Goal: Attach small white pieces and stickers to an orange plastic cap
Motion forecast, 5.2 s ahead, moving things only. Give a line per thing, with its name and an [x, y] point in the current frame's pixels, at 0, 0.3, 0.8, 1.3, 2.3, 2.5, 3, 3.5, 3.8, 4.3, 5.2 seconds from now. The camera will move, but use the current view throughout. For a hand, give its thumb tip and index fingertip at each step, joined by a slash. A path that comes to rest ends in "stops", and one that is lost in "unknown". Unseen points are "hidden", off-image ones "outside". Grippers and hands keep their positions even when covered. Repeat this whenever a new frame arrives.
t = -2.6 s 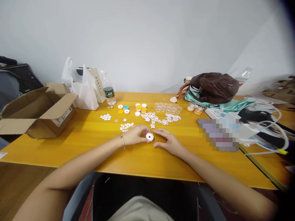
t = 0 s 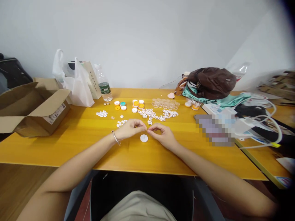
left hand: [147, 129]/[146, 130] [147, 129]/[146, 131] [146, 132]/[144, 132] [142, 136]/[142, 137] [142, 138]/[144, 138] [142, 137]/[144, 138] [145, 138]/[146, 140] [142, 136]/[145, 132] [143, 138]/[146, 135] [140, 140]/[147, 136] [140, 141]/[147, 139]
right hand: [148, 131]/[148, 131] [148, 131]/[148, 132] [147, 132]/[147, 133] [145, 142]/[145, 135] [144, 142]/[144, 137] [145, 142]/[144, 136] [144, 142]/[144, 137] [146, 139]/[143, 132] [149, 139]/[146, 134] [148, 139]/[145, 136] [147, 140]/[144, 140]

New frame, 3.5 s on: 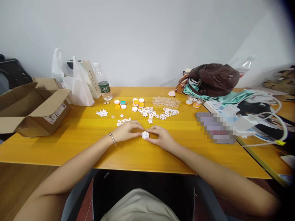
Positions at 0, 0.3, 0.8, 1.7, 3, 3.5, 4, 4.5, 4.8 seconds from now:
left hand: [142, 134]/[146, 130] [143, 137]/[147, 133] [140, 138]/[147, 135] [141, 140]/[147, 137] [134, 127]/[135, 124] [136, 130]/[134, 130] [138, 134]/[140, 132] [140, 138]/[140, 137] [138, 136]/[142, 134]
right hand: [146, 138]/[144, 131] [149, 138]/[146, 133] [148, 138]/[145, 135] [148, 139]/[144, 139] [147, 141]/[145, 134] stops

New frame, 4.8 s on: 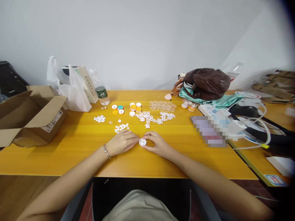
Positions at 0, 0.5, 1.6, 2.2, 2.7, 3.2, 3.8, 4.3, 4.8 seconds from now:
white round plastic base: [143, 142] [142, 141] [142, 144] [142, 143] [142, 143] [142, 143] [142, 144] [143, 139] [145, 136]
left hand: [136, 142]/[140, 140] [131, 132]/[132, 132] [145, 136]/[145, 131] [143, 147]/[144, 141] [143, 148]/[144, 141] [142, 149]/[145, 139] [142, 149]/[144, 139] [143, 145]/[144, 136] [135, 122]/[135, 116]
right hand: [144, 146]/[142, 140] [144, 146]/[141, 139] [147, 138]/[145, 136] [147, 144]/[144, 144] [148, 145]/[143, 144] [148, 142]/[146, 136] [145, 148]/[144, 141] [144, 144]/[145, 136] [145, 140]/[146, 131]

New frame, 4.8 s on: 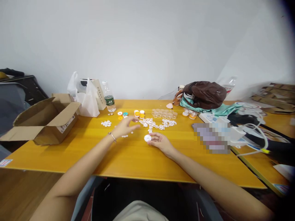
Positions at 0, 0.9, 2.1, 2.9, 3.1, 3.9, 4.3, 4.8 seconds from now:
orange plastic cap: [137, 114] [142, 121] [147, 138] [147, 140] [147, 140] [147, 139] stops
left hand: [139, 125]/[139, 120] [141, 122]/[145, 116] [147, 142]/[150, 137] [147, 144]/[149, 139] [148, 144]/[148, 139] [148, 143]/[149, 138] [148, 144]/[149, 138] [146, 141]/[152, 136]

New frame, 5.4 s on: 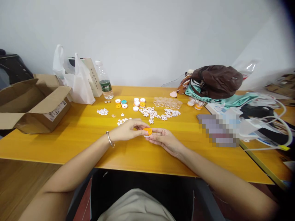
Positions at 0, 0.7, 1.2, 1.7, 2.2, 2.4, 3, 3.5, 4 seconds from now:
small white perforated wheel: hidden hidden hidden hidden hidden hidden hidden [164, 117] [146, 129]
left hand: [148, 133]/[151, 129] [147, 138]/[151, 133] [146, 138]/[153, 132] [147, 139]/[152, 133] [147, 140]/[147, 134] [148, 144]/[147, 131] [148, 150]/[147, 132] [142, 123]/[145, 121] [151, 121]/[152, 122]
right hand: [150, 137]/[147, 131] [149, 139]/[147, 134] [149, 140]/[146, 132] [148, 137]/[150, 132] [147, 138]/[149, 134] [152, 132]/[152, 131] [165, 119]/[163, 119] [166, 116]/[165, 119] [147, 131]/[148, 131]

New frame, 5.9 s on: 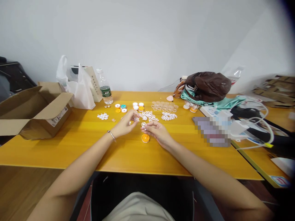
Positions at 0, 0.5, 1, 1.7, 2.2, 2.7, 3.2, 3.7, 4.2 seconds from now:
small white perforated wheel: [144, 125] [143, 128] [143, 129] [144, 131] [145, 129] [145, 129] [145, 129] [147, 126] [157, 116]
small white perforated wheel: [137, 120] [140, 123] [142, 123] [142, 128] [145, 125] [144, 125] [145, 124] [146, 123] hidden
left hand: [139, 121]/[139, 118] [141, 124]/[140, 115] [141, 125]/[142, 120] [141, 129]/[144, 127] [143, 126]/[144, 123] [145, 127]/[145, 126] [145, 126]/[145, 125] [145, 125]/[149, 121] [143, 122]/[145, 121]
right hand: [145, 127]/[147, 126] [145, 129]/[147, 129] [146, 129]/[145, 128] [147, 129]/[144, 128] [148, 128]/[148, 126] [148, 128]/[148, 127] [148, 128]/[149, 127] [149, 127]/[151, 124] [158, 120]/[159, 115]

